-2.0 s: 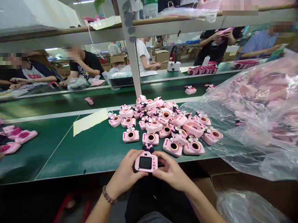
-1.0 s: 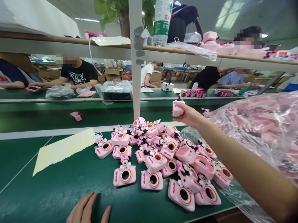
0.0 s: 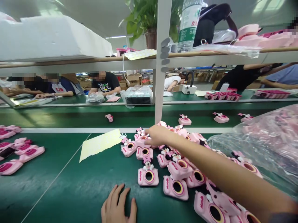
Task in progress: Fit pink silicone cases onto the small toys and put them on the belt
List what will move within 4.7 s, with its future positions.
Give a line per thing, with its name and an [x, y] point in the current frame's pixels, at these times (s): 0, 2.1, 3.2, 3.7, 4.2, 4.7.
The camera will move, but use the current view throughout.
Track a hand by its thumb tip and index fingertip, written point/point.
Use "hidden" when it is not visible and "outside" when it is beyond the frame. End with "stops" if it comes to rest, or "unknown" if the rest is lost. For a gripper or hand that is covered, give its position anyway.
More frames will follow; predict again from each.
pink Minnie silicone case: [143, 140] hidden [152, 217] [158, 219] [154, 218] [152, 211]
small pink toy camera: [109, 118] [114, 117] outside outside outside outside
right hand: [147, 142]/[150, 137] [116, 122]/[114, 115] outside outside outside outside/[159, 197]

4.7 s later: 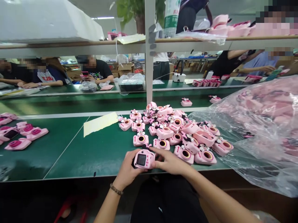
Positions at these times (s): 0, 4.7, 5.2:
pink Minnie silicone case: [144, 160] [187, 102] [187, 102]
small pink toy camera: [144, 159] [187, 101] [187, 101]

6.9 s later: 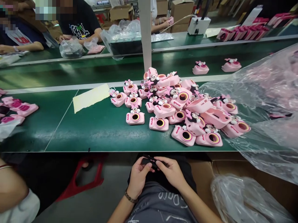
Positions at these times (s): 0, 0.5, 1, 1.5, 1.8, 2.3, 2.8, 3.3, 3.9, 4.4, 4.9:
left hand: [152, 163]/[152, 160] [151, 163]/[150, 159] [149, 162]/[148, 157] [149, 163]/[147, 157] [149, 162]/[147, 157] [148, 163]/[147, 157] [148, 163]/[147, 157] [146, 161]/[146, 159] [145, 159]/[144, 157] [142, 158]/[141, 156] [141, 159]/[140, 157]

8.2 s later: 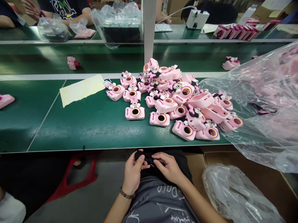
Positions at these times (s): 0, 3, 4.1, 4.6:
small black tool: [145, 157] [151, 157] stops
left hand: [144, 155]/[142, 151] [154, 163]/[158, 152] [151, 162]/[151, 153] [150, 161]/[149, 153]
right hand: [155, 161]/[151, 158] [153, 167]/[154, 159] [162, 154]/[158, 150] [161, 156]/[157, 152]

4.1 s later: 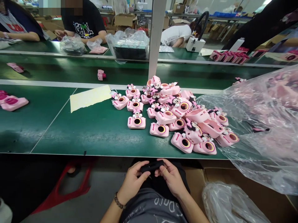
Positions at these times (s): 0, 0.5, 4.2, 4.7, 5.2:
pink Minnie silicone case: [137, 122] [137, 122] [137, 123] [134, 129] [131, 135]
small pink toy camera: [101, 75] [101, 75] [101, 75] [114, 68] [114, 71]
left hand: [149, 172]/[150, 163] [148, 171]/[148, 163] [136, 130]/[144, 122] unknown

